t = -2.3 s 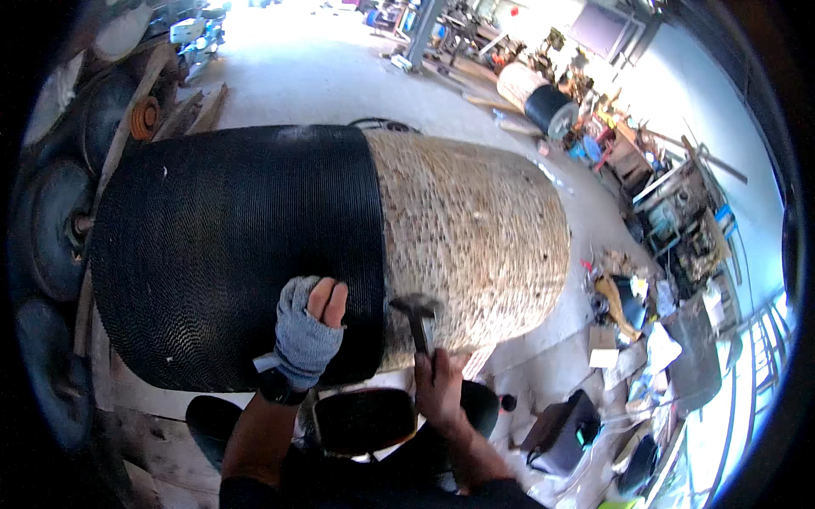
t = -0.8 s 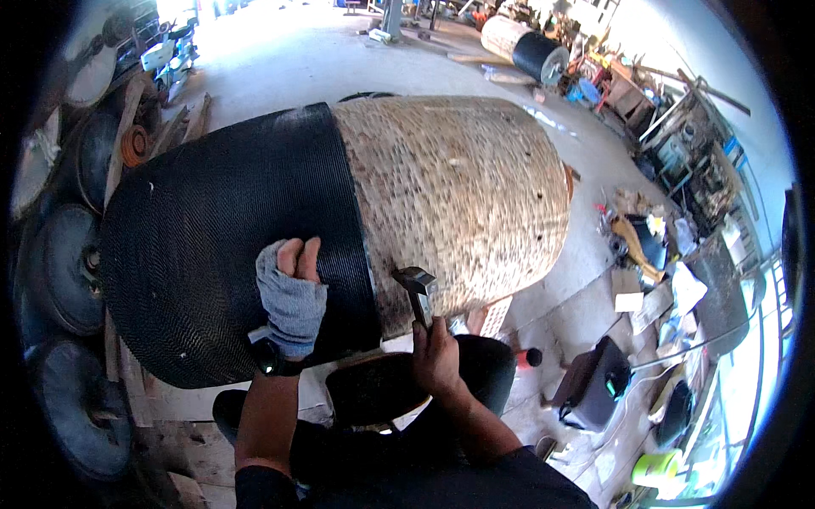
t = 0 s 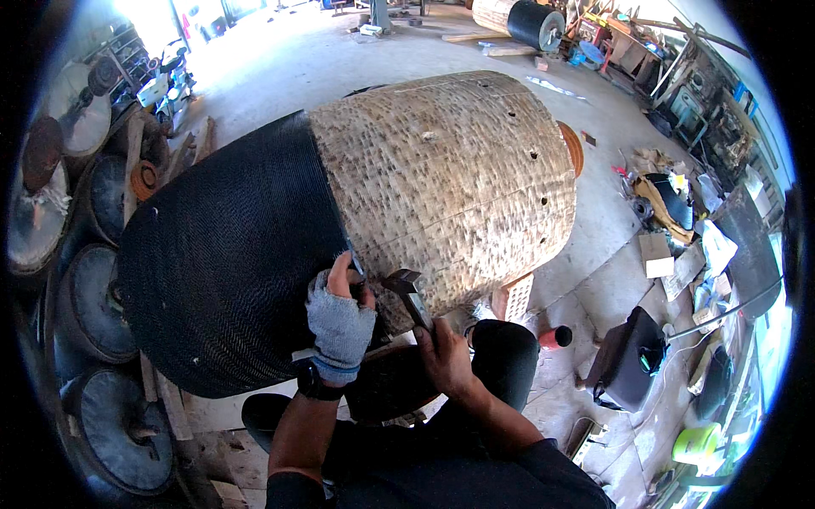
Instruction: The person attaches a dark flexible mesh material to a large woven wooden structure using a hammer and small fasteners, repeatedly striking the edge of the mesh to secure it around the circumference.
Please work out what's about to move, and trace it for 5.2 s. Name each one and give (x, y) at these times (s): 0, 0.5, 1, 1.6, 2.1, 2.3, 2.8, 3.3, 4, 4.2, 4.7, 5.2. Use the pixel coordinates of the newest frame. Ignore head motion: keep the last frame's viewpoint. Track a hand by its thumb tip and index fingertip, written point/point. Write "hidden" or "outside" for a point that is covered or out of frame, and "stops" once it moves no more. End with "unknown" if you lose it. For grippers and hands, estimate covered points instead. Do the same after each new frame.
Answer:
steel-headed hammer: (409, 294) (402, 295) (401, 284) (408, 282) (451, 304) (408, 285) (431, 295) (497, 326) (465, 307) (420, 291) (420, 300) (422, 303)
left hand: (365, 293)/(344, 254) (375, 289)/(341, 249) (377, 285)/(343, 246) (380, 294)/(333, 275) (384, 295)/(337, 275) (379, 296)/(338, 278) (375, 295)/(336, 280) (385, 296)/(340, 280) (387, 295)/(341, 279) (381, 293)/(338, 276) (408, 365)/(398, 340) (418, 392)/(417, 372)
right hand: (419, 333)/(432, 332) (413, 330)/(423, 325) (420, 330)/(431, 324) (422, 325)/(430, 319) (431, 333)/(432, 331) (423, 326)/(427, 324) (431, 333)/(432, 334) (441, 334)/(441, 340) (435, 333)/(438, 325) (426, 326)/(431, 319) (424, 334)/(437, 327) (425, 335)/(438, 325)

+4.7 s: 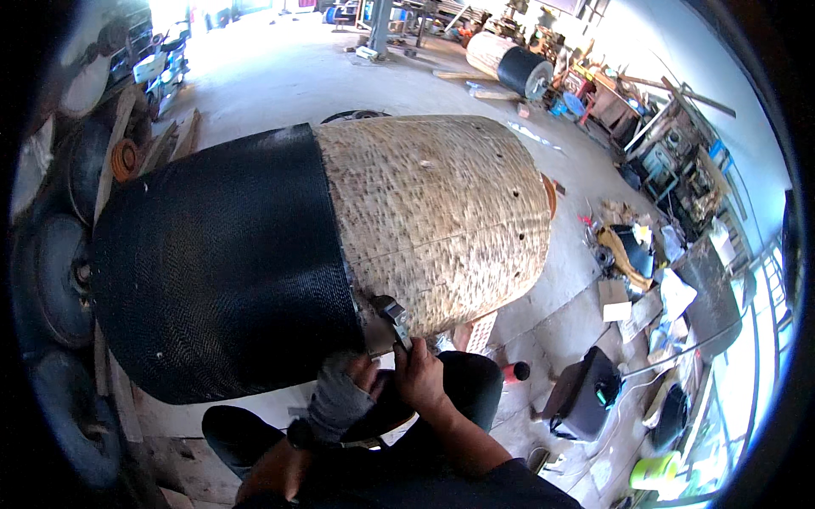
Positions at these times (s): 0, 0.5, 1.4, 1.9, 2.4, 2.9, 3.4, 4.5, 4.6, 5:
steel-headed hammer: (395, 319) (396, 322) (393, 319) (396, 321) (399, 332) (392, 337) (390, 340) (395, 347) (414, 353) (410, 343)
left hand: (379, 381)/(372, 356) (382, 411)/(382, 392) (370, 403)/(373, 386) (367, 372)/(374, 356) (353, 338)/(352, 313) (355, 340)/(350, 307) (361, 339)/(345, 298) (365, 341)/(335, 318) stops
right hand: (396, 352)/(410, 346) (397, 354)/(410, 345) (395, 356)/(407, 349) (399, 358)/(411, 358) (400, 367)/(413, 369) (396, 372)/(408, 370) (397, 376)/(405, 369) (402, 379)/(412, 370) (405, 380)/(415, 370) (408, 374)/(416, 371)

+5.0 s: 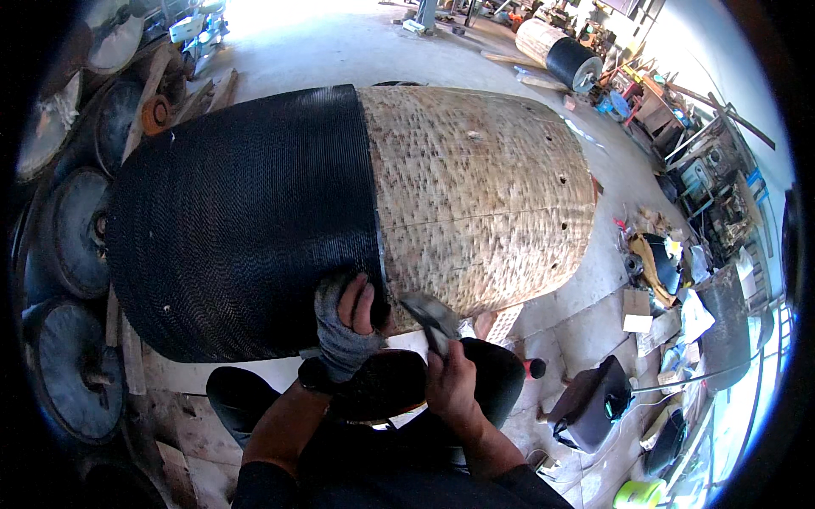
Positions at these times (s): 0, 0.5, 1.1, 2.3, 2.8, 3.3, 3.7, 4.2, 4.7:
steel-headed hammer: (434, 323) (432, 315) (414, 312) (430, 318) (454, 344) (461, 345) (436, 328) stops
left hand: (389, 316)/(366, 286) (389, 317)/(369, 290) (393, 316)/(364, 285) (372, 317)/(364, 295) stops

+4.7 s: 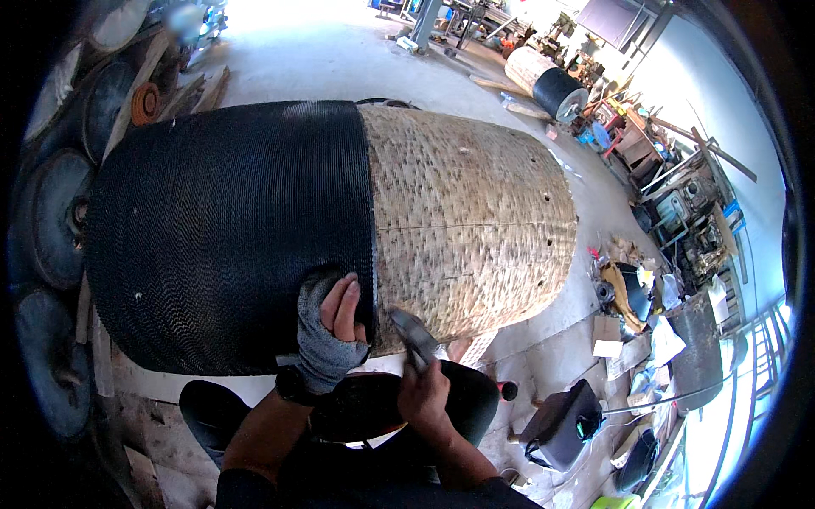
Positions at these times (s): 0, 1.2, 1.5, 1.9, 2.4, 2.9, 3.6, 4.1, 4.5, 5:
steel-headed hammer: (415, 338) (377, 340) (390, 339) (410, 352) (412, 346) (416, 347) (409, 347) (410, 356) (413, 345) (410, 343)
large wooden drum half covered in black mesh: (336, 234) (336, 234) (336, 234) (336, 234) (336, 234) (336, 234) (353, 284) stops
left hand: (355, 318)/(352, 285) (354, 413)/(367, 400) (358, 422)/(362, 407) (369, 430)/(374, 417) (382, 432)/(381, 422) (388, 426)/(384, 414) (351, 365)/(354, 356) (372, 336)/(372, 308) (382, 332)/(374, 297) (383, 333)/(368, 291)
right hand: (405, 367)/(417, 364) (388, 379)/(391, 369) (392, 385)/(393, 375) (407, 395)/(410, 386) (408, 380)/(422, 376) (411, 379)/(424, 378) (407, 377)/(419, 373) (410, 387)/(419, 382) (415, 380)/(421, 373) (414, 379)/(422, 370)

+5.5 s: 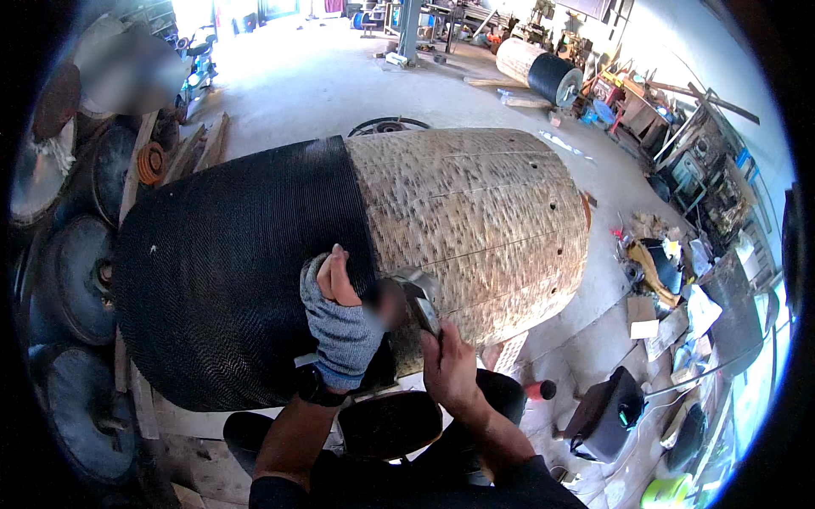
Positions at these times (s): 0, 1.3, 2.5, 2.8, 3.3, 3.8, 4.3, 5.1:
steel-headed hammer: (418, 300) (420, 285) (467, 302) (467, 303) (442, 285) (433, 321) (425, 322) (433, 339)
left hand: (381, 293)/(335, 247) (388, 294)/(345, 248) (390, 298)/(346, 250) (391, 297)/(347, 249) (389, 293)/(346, 246) (399, 383)/(394, 359) (400, 432)/(401, 423) (392, 394)/(402, 377)
right hand: (428, 338)/(436, 333) (427, 331)/(436, 328) (442, 334)/(442, 331) (437, 329)/(441, 326) (428, 329)/(442, 320) (431, 357)/(445, 349) (426, 360)/(441, 350) (434, 376)/(445, 376)

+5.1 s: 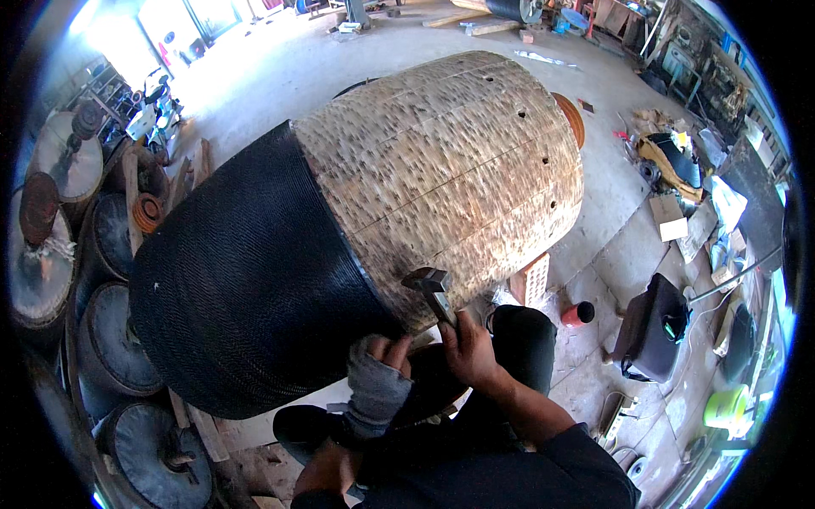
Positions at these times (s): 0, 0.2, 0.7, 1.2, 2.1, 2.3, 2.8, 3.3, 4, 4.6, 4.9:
steel-headed hammer: (432, 290) (432, 294) (424, 299) (408, 306) (441, 306) (422, 296) (462, 313) (427, 296) (423, 282) (496, 319) (464, 303)
left hand: (403, 356)/(406, 338) (380, 318)/(379, 304) (375, 301)/(368, 292) (383, 299)/(371, 286) (442, 372)/(432, 359) (451, 379)/(442, 374) (450, 377)/(445, 377) (447, 372)/(442, 366) (333, 305)/(322, 286) stops
right hand: (442, 328)/(455, 326) (441, 332)/(454, 330) (436, 335)/(449, 334) (430, 342)/(437, 326) (447, 334)/(452, 323) (446, 334)/(453, 327) (452, 333)/(452, 319) (452, 331)/(456, 321) (437, 315)/(435, 331) (452, 340)/(455, 324) (455, 337)/(458, 323)

